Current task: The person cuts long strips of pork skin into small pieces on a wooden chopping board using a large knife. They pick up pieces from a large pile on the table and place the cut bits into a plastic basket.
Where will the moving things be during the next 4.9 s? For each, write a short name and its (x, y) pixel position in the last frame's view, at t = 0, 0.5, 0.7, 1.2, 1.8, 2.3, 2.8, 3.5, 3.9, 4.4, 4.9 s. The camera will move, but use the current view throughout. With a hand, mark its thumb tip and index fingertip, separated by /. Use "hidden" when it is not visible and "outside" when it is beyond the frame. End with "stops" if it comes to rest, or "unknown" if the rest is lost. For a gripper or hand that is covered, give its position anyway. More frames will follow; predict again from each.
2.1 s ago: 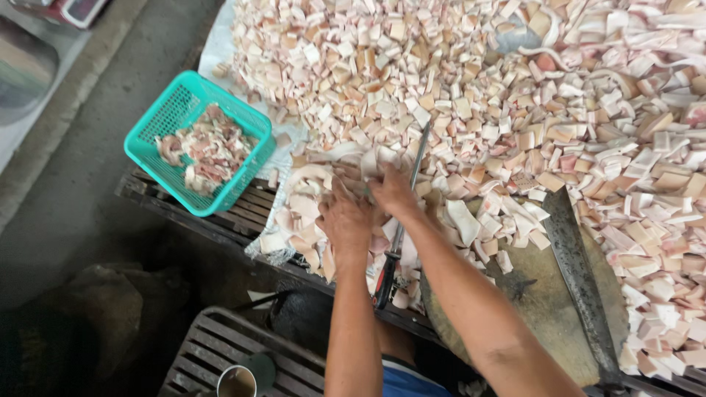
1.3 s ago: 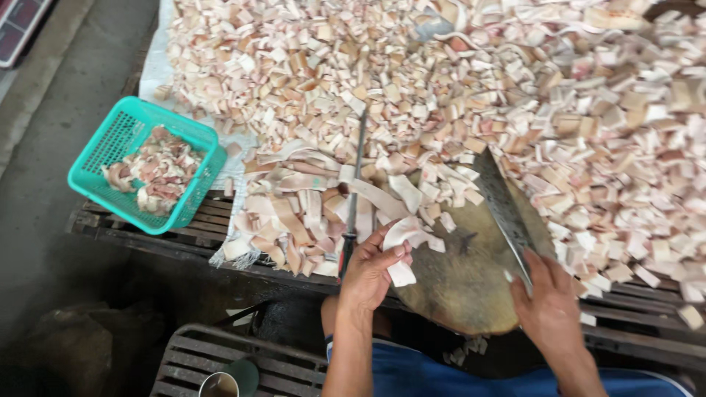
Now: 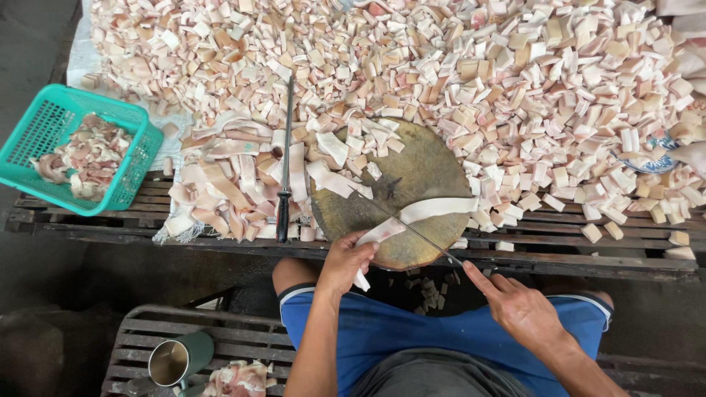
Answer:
large knife: (425, 238) (419, 228) (433, 219) (423, 242) (463, 216) (457, 232) (498, 216) (557, 206) (504, 210) (509, 185) (504, 184)
long pork skin strip: (399, 222) (400, 227) (398, 231) (371, 258) (366, 225) (348, 221) (371, 202) stops
cut half of pork skin strip: hidden hidden hidden (437, 197) (437, 197) (437, 197) (437, 197) (484, 162) (463, 198) (434, 222) (429, 224)
left hand: (375, 246)/(379, 236) (374, 250)/(377, 238) (373, 249)/(377, 236) (361, 263)/(370, 251) (363, 230)/(368, 217) (351, 226)/(357, 213) (431, 226)/(417, 201) (468, 195)/(433, 162) (430, 230)/(426, 211) (399, 243)/(400, 229) (405, 238)/(405, 226)
right hand: (497, 299)/(468, 260) (476, 298)/(470, 263) (497, 309)/(501, 280) (486, 308)/(471, 274) (515, 303)/(517, 267) (503, 305)/(499, 267) (518, 286)/(528, 253) (545, 274)/(574, 246) (520, 283)/(533, 246) (531, 282)/(550, 258) (526, 288)/(543, 257)

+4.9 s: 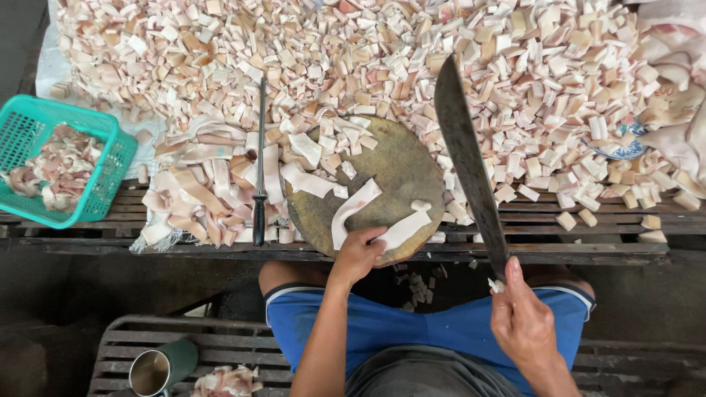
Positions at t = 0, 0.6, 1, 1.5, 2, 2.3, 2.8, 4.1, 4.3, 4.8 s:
large knife: (477, 187) (451, 201) (468, 181) (460, 192) (446, 212) (413, 230) (447, 215) (406, 248) (411, 248) (444, 223)
cut half of pork skin strip: (402, 230) (408, 233) (409, 228) (411, 230) (409, 234) (411, 225) (411, 225) (386, 236) (383, 241) hidden
left hand: (384, 243)/(385, 231) (397, 242)/(395, 228) (402, 234)/(397, 226) (405, 229)/(400, 223) (406, 231)/(400, 229) (376, 230)/(368, 223) (386, 235)/(366, 210) (384, 254)/(372, 234) (387, 252)/(377, 238) (362, 222)/(341, 207)
right hand: (501, 290)/(515, 259) (480, 287)/(485, 257) (499, 283)/(507, 255) (497, 285)/(505, 252) (486, 295)/(490, 261) (468, 309)/(457, 270) (486, 301)/(494, 265) (464, 326)/(451, 288) (461, 326)/(457, 290) (500, 297)/(493, 263)

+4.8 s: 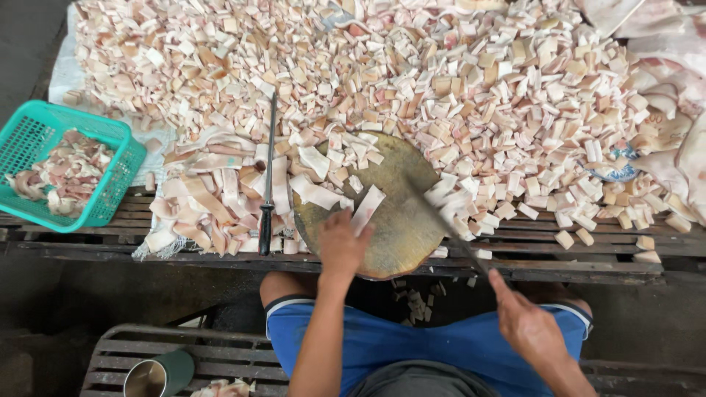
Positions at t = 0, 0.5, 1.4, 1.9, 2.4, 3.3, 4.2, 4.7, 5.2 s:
large knife: (450, 232) (462, 221) (424, 229) (416, 231) (414, 232) (435, 223) (450, 218) (457, 230) (485, 192)
long pork skin strip: (363, 214) (416, 243) (418, 241) (409, 247) (406, 245) (405, 246) hidden hidden hidden
pale pork skin strip: (316, 194) (316, 194) (316, 194) (316, 194) (316, 194) (316, 194) (315, 174) (412, 222) (389, 250)
left hand: (370, 228)/(350, 213) (414, 256)/(411, 238) (404, 268)/(395, 246) (396, 269)/(391, 253) (402, 262)/(397, 254) (398, 271)/(397, 257) (332, 179)/(325, 183) (386, 264)/(395, 244) (343, 279)/(364, 263)
right hand: (504, 306)/(497, 272) (492, 296)/(498, 259) (472, 305)/(464, 267) (464, 306)/(456, 267) (464, 311)/(456, 271) (474, 307)/(481, 282) (487, 284)/(486, 251) (491, 302)/(495, 266) (507, 297)/(534, 279)

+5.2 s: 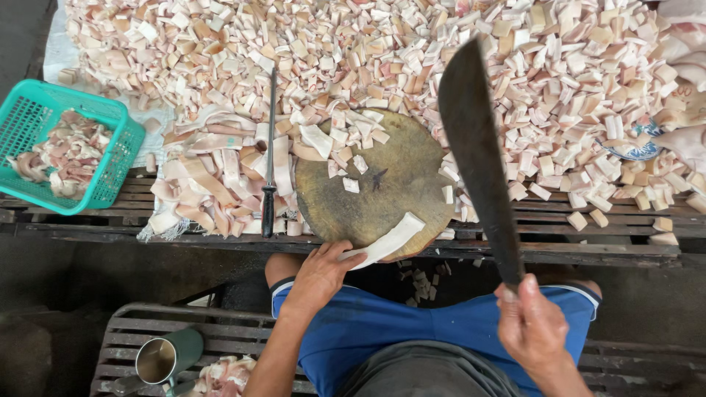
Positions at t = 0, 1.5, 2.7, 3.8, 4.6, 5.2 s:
large knife: (485, 182) (439, 205) (418, 214) (445, 203) (448, 218) (459, 208)
tan pork skin strip: (309, 152) (309, 152) (309, 152) (295, 137) (414, 235) (406, 244)
left hand: (342, 271)/(363, 254) (373, 260)/(381, 240) (369, 254)/(374, 246) (306, 141)/(294, 145) (397, 248)/(397, 238) (389, 264)/(384, 245)
right hand: (507, 290)/(534, 272) (477, 297)/(481, 264) (458, 298)/(464, 277) (483, 267)/(481, 233) (481, 297)/(487, 258) (499, 298)/(504, 265)

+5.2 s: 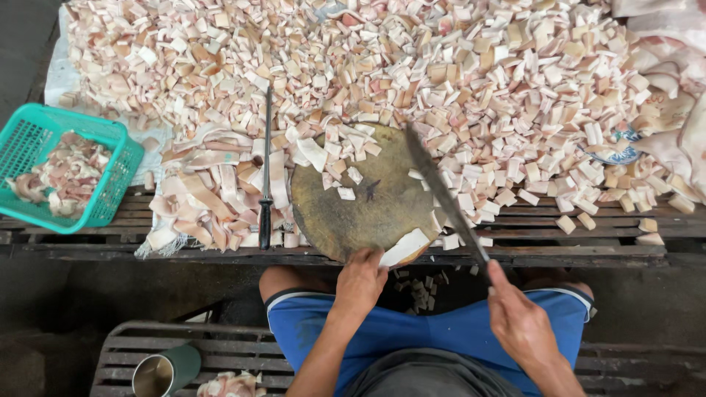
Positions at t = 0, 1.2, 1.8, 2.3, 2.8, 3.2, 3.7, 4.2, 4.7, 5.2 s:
large knife: (452, 212) (411, 226) (409, 266) (442, 196) (466, 198) (449, 225) (416, 227) (413, 220) (461, 182) (446, 198)
curled pork skin strip: hidden hidden hidden (322, 127) (342, 153) (394, 246) (384, 262) (396, 253) (398, 244) (397, 243)
left hand: (386, 268)/(381, 249) (403, 259)/(391, 246) (327, 199)/(323, 193) (334, 137)/(326, 136) (344, 141)/(340, 130) (386, 240)/(384, 226) (376, 258)/(368, 259) (387, 247)/(385, 239) (385, 271)/(378, 243) (388, 264)/(381, 246)
right hand: (494, 299)/(497, 266) (464, 305)/(458, 271) (469, 329)/(456, 292) (477, 262)/(476, 229) (492, 271)/(497, 237) (480, 299)/(485, 263) (462, 314)/(467, 283) (462, 293)/(454, 258) (494, 287)/(508, 259) (488, 289)/(493, 260)

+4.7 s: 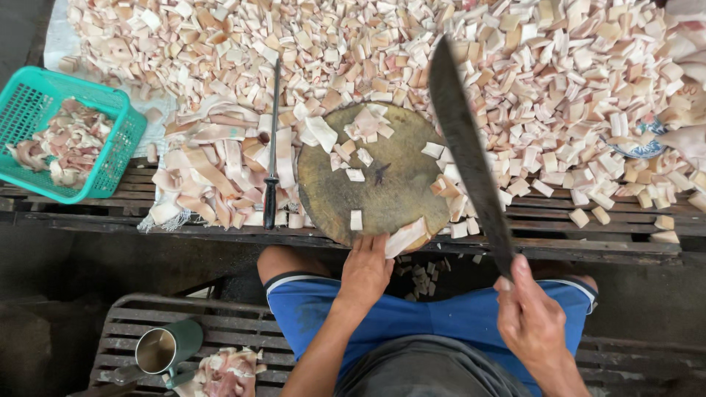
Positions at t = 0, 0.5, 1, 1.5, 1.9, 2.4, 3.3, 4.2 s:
large knife: (478, 176) (460, 192) (456, 198) (452, 216) (550, 211) (434, 249) (500, 210) (485, 230)
short pinkish pork skin piece: hidden hidden hidden hidden hidden hidden (333, 142) (417, 233)
left hand: (391, 264)/(386, 235) (395, 257)/(388, 238) (401, 254)/(394, 240) (411, 247)/(399, 237) (442, 201)/(463, 180) (357, 155)/(355, 144) (355, 143)/(332, 139) (422, 241)/(423, 208)
right hand: (505, 286)/(523, 258) (499, 287)/(507, 259) (496, 290)/(501, 261) (484, 294)/(491, 257) (543, 282)/(564, 250) (492, 332)/(486, 292) (512, 276)/(522, 244) (498, 296)/(510, 263)

